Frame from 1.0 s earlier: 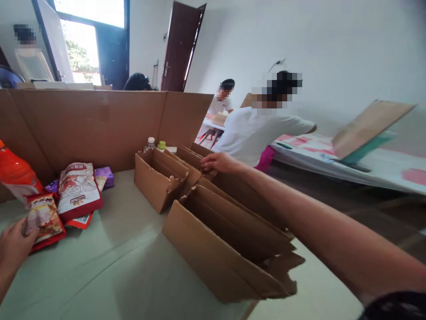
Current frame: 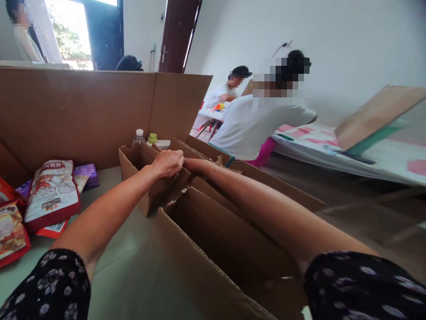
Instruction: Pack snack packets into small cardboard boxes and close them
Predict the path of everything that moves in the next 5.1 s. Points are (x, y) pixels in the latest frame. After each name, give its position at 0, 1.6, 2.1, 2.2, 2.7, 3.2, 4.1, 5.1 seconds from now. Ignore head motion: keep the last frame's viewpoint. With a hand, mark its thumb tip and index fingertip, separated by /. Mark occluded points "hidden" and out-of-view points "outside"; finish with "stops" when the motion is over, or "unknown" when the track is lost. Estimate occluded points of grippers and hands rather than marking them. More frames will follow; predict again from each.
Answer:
red snack packet: hidden (29, 189) (25, 199) outside stops
small pink snack packet: hidden hidden hidden hidden (74, 161) (76, 173) stops
narrow red snack packet: hidden hidden hidden hidden hidden hidden (230, 180) (28, 183)
left hand: (182, 159)/(182, 162) (24, 175)/(24, 179) (45, 191)/(42, 173) (47, 194)/(45, 179) (35, 185)/(27, 165) (68, 193)/(69, 184) (141, 200)/(148, 187) (35, 174)/(23, 166)

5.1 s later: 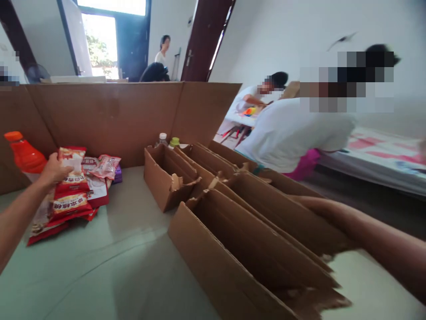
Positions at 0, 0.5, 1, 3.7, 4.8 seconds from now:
narrow red snack packet: (71, 170) (82, 176) (106, 219) stops
purple tissue pack: hidden hidden (196, 174) (63, 168) (63, 168)
left hand: (78, 163)/(69, 156) (81, 175)/(72, 161) (120, 202)/(117, 164) (215, 164)/(227, 157) (146, 232)/(152, 227)

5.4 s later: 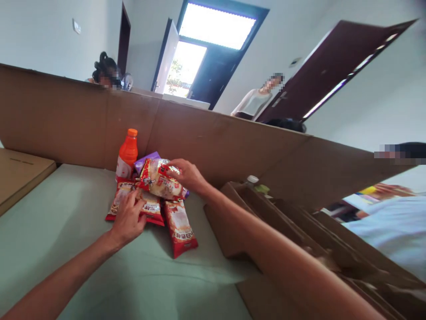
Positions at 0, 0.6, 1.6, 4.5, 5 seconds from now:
narrow red snack packet: (179, 226) (179, 226) (171, 223) (187, 233) (187, 233)
clear and red rice cracker bag: (162, 180) (157, 182) (162, 182) (169, 189) (173, 197)
left hand: (139, 215)/(145, 204) (135, 221)/(138, 209) (124, 219)/(118, 201) unknown
right hand: (164, 172)/(161, 166) (163, 193)/(166, 175) (169, 241)/(178, 227) (182, 195)/(177, 172) (176, 194)/(172, 184)

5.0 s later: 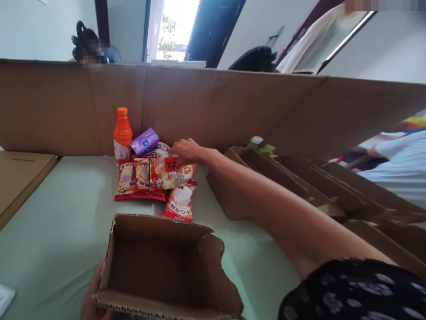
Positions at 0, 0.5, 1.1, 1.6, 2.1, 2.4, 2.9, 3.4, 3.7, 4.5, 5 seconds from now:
clear and red rice cracker bag: (173, 172) (216, 157) (158, 258) (144, 271) (149, 279) (149, 274) (173, 285) (173, 285) (173, 285) hidden hidden
small cardboard box: hidden (161, 264) (170, 287) (167, 269) (169, 266) (169, 261) (168, 256) (164, 257) (166, 258) (168, 263) (145, 248)
right hand: (176, 168)/(171, 158) (228, 162)/(236, 159) (187, 261)/(199, 260) (160, 268)/(155, 263) (183, 274)/(167, 260) (185, 271)/(168, 259) (236, 264)/(222, 265) (205, 280)/(192, 262) (230, 291)/(209, 261) outside/(203, 265) (169, 280)/(165, 245)

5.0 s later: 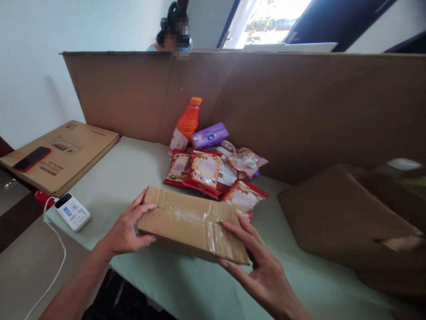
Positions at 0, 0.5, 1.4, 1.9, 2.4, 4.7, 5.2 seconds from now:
purple tissue pack: (210, 136) (210, 136) (210, 136) (210, 136) (210, 136) hidden (243, 240)
small cardboard box: (192, 224) (96, 144) (100, 127) hidden hidden (131, 119) (131, 119)
small cardboard box: (343, 218) (343, 218) (343, 218) (343, 218) (375, 210) hidden (173, 211)
left hand: (151, 236)/(156, 206) (82, 155)/(74, 142) (98, 129)/(89, 125) unknown
right hand: (220, 251)/(222, 224) (110, 139)/(108, 126) (119, 153)/(118, 143) (190, 185)/(187, 173) (420, 212)/(406, 208) unknown

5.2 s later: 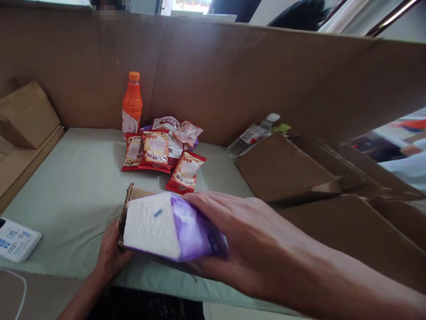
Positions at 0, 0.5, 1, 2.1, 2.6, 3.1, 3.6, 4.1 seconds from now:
purple tissue pack: (174, 228) (260, 224) (225, 224) (167, 224) (201, 228) stops
small cardboard box: (136, 200) (144, 223) (168, 223) (193, 231) (223, 230) (226, 236) (213, 234) (208, 231)
left hand: (133, 242)/(126, 218) (133, 257)/(119, 197) (142, 241)/(131, 180) (146, 249)/(135, 187) (140, 243)/(144, 217) (146, 230)/(149, 206) (147, 224)/(144, 203) (142, 226)/(138, 205)
right hand: (187, 247)/(172, 212) (247, 258)/(221, 195) (239, 239)/(228, 215) (172, 241)/(167, 214) (272, 245)/(248, 229) (264, 258)/(224, 232) (232, 246)/(223, 233) (229, 252)/(222, 254)

